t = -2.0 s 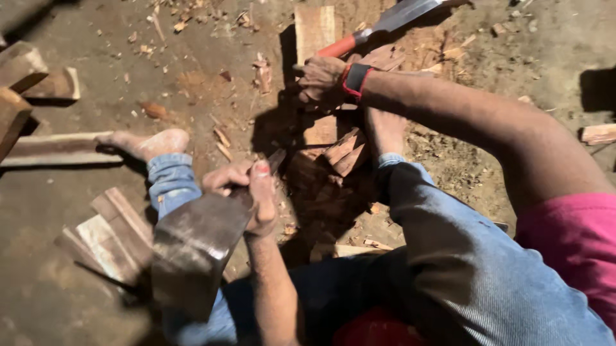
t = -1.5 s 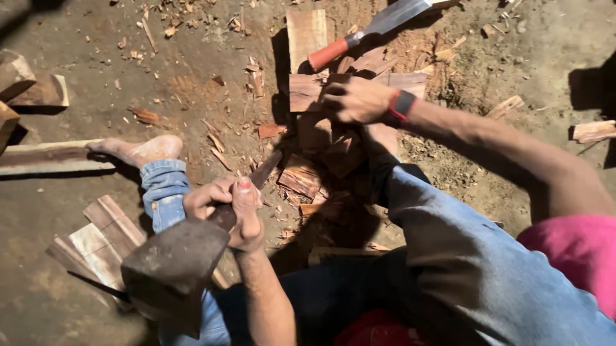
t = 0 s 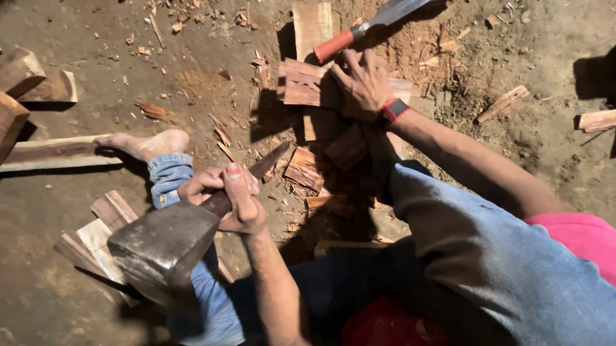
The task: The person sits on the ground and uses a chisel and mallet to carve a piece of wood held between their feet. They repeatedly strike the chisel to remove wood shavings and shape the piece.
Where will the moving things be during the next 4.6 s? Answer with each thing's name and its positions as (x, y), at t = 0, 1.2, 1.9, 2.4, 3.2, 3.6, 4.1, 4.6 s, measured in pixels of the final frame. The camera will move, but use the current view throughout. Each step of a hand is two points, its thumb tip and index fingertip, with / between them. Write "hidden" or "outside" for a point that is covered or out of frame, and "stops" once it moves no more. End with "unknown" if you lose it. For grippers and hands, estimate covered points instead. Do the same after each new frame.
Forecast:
metal adze with dark wooden handle: (188, 229) (187, 226) (112, 292) (208, 135) (171, 166) (200, 99) (187, 267) (224, 102)
chisel with orange handle: (366, 27) (296, 70) (303, 97) (320, 28) (305, 44) (329, 24) (302, 62) (295, 74)
left hand: (230, 170)/(211, 181) (234, 166)/(216, 176) (223, 171)/(208, 167) (262, 180)/(247, 187) (171, 177)/(177, 152) (253, 157)/(232, 149) (211, 238)/(199, 215) (264, 149)/(252, 153)
right hand: (348, 83)/(329, 62) (286, 97)/(293, 71) (294, 124)/(293, 96) (300, 42)/(305, 42) (287, 67)/(287, 41) (301, 10)/(309, 20) (289, 79)/(304, 64) (285, 71)/(281, 57)

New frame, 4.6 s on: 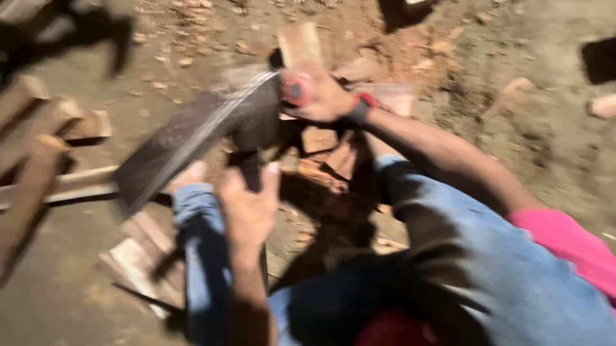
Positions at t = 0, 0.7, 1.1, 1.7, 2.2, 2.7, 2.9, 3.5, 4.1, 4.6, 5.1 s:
metal adze with dark wooden handle: (226, 125) (181, 196) (167, 194) (172, 187) (183, 179) (184, 196) (178, 199) (186, 257) (171, 247) (180, 228) (267, 125)
chisel with orange handle: (296, 89) (339, 45) (344, 48) (352, 51) (435, 18) (303, 68) (320, 68) (360, 63) (339, 51) (307, 107) (303, 66)
left hand: (266, 165)/(256, 170) (246, 166)/(232, 171) (235, 164)/(228, 179) (238, 157)/(235, 173) (251, 153)/(242, 166) (250, 161)/(247, 178) (243, 165)/(239, 181) (241, 203)/(223, 215) (233, 197)/(217, 208) (255, 199)/(238, 198) (274, 167)/(260, 166)
right hand: (286, 88)/(281, 75) (311, 98)/(316, 92) (323, 19)/(314, 18) (329, 84)/(339, 85) (355, 96)/(335, 70) (302, 118)/(310, 111) (320, 118)/(331, 109) (352, 111)/(365, 102) (308, 67)/(322, 65) (289, 130)/(309, 117) (307, 128)/(298, 115)

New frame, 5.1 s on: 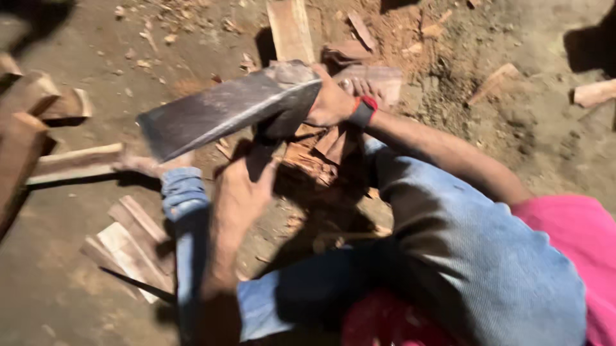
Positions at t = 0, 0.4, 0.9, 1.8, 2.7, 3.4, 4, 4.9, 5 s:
metal adze with dark wooden handle: (255, 106) (216, 132) (308, 173) (308, 169) (310, 170) (240, 138) (264, 96) (262, 88) (242, 91)
chisel with orange handle: (291, 46) (290, 17) (351, 56) (417, 47) stops
notched reddish wood block: (346, 85) (346, 85) (340, 84) (340, 83) (342, 85) (353, 97) (360, 95) stops
left hand: (262, 149)/(248, 148) (268, 191)/(251, 186) (326, 199)/(318, 197) (328, 194)/(317, 193) (323, 210)/(305, 205) (270, 203)/(275, 196) (282, 169)/(289, 173) (280, 159)/(288, 160) (271, 172)/(282, 168)
right hand: (297, 113)/(289, 100) (292, 30)/(286, 18) (322, 93)/(297, 96) (324, 72)/(308, 61) (351, 91)/(349, 53) (370, 77)/(369, 76) (362, 111)/(357, 75) stops

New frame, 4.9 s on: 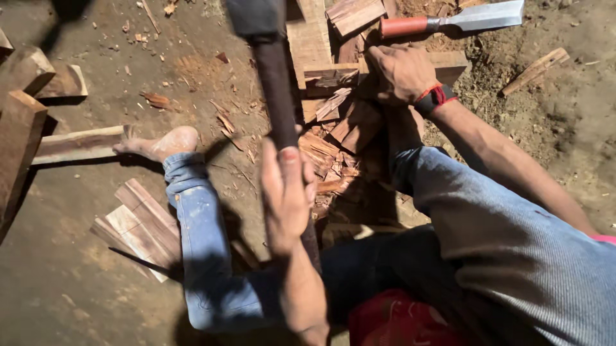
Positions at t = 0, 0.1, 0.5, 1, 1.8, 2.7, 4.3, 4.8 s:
metal adze with dark wooden handle: (271, 72) (250, 77) (286, 70) (289, 68) (228, 79) (296, 81) (291, 82) (308, 98)
left hand: (290, 152)/(299, 152) (281, 169)/(292, 162) (297, 143)/(303, 144) (303, 138)/(309, 139) (273, 172)/(285, 153) (310, 151)/(313, 151) (303, 134)/(307, 139) (304, 142)/(309, 147)

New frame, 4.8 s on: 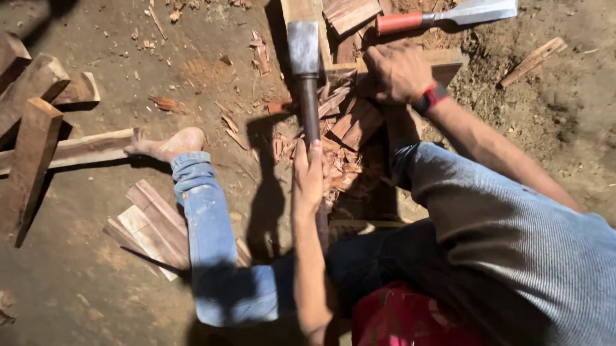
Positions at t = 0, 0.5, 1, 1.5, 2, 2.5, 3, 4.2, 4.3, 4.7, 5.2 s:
metal adze with dark wooden handle: (309, 96) (249, 79) (144, 88) (193, 83) (298, 108) (252, 88) (281, 69) (215, 79) (114, 99) (298, 78) (310, 103)
left hand: (306, 139)/(311, 144) (277, 139)/(280, 124) (259, 176)/(267, 154) (246, 168)/(257, 151) (310, 151)/(315, 155) (285, 158)/(294, 150) (302, 133)/(310, 131) (262, 152)/(275, 147) (215, 184)/(234, 159) (310, 131)/(315, 136) (312, 133)/(321, 141)
right hand: (378, 99)/(374, 53) (383, 98)/(379, 55) (382, 97)/(376, 48) (383, 95)/(380, 49) (385, 86)/(380, 43) (380, 92)/(378, 48) (377, 91)/(375, 46) (377, 91)/(376, 44) (377, 89)/(376, 43) (373, 91)/(375, 50) (380, 86)/(378, 51)

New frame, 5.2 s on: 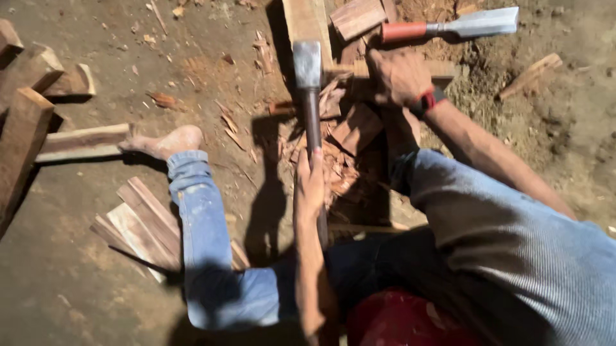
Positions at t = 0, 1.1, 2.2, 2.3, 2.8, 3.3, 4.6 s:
metal adze with dark wooden handle: (311, 106) (327, 91) (292, 75) (304, 94) (309, 75) (269, 60) (319, 77)
left hand: (312, 136)/(320, 144) (324, 132)/(331, 139) (311, 143)/(321, 140) (318, 126)/(327, 136) (322, 131)/(328, 130) (309, 152)/(318, 139) (323, 132)/(329, 140)

